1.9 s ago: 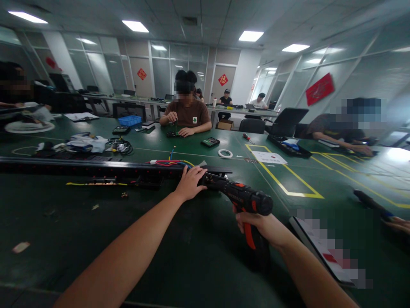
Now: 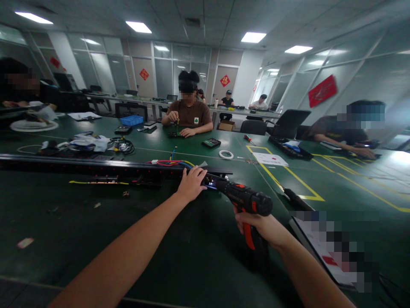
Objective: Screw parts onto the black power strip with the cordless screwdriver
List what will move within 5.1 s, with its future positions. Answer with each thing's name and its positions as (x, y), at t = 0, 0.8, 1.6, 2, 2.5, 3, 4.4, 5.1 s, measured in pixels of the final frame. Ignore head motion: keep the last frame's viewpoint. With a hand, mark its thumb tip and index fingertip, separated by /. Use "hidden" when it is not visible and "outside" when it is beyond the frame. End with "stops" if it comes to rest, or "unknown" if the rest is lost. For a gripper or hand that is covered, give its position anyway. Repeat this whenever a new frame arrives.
left hand: (205, 186)/(208, 171) (194, 190)/(184, 171) (195, 189)/(183, 171) (194, 188)/(185, 170) (194, 187)/(184, 169) (195, 186)/(185, 169) (201, 187)/(210, 173) (202, 185)/(209, 173)

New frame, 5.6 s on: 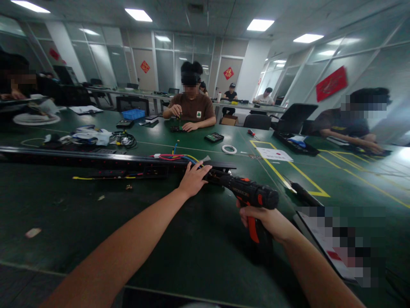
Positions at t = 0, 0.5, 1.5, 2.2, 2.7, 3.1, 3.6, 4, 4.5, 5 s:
left hand: (206, 180)/(212, 167) (206, 180)/(212, 167) (206, 180)/(212, 167) (207, 181)/(215, 169) (208, 181)/(215, 168) (210, 181)/(215, 167) (213, 181)/(214, 168) (209, 178)/(210, 176) stops

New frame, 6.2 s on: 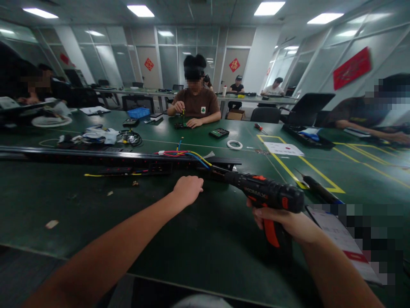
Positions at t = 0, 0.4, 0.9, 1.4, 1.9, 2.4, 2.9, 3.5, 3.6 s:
black and orange cordless screwdriver: (272, 197) (268, 197) (266, 197) (266, 196) (279, 193) (277, 202) (270, 206) (265, 210) (265, 210)
black socket module with yellow wire: (136, 171) (136, 171) (135, 171) (143, 174) (180, 179) (194, 178) (198, 179) stops
left hand: (201, 190)/(198, 190) (141, 186)/(143, 190) (150, 177)/(154, 165) (156, 179)/(160, 168) (193, 191)/(198, 175) (212, 188)/(209, 172) (219, 188)/(213, 171) (216, 191)/(213, 174) (217, 192)/(213, 174)
right hand: (253, 212)/(247, 205) (249, 211)/(245, 207) (253, 212)/(249, 207) (253, 211)/(250, 206) (265, 207)/(259, 203) (261, 215)/(254, 203) (260, 223)/(254, 214) (254, 225)/(258, 222) (254, 224)/(260, 223)

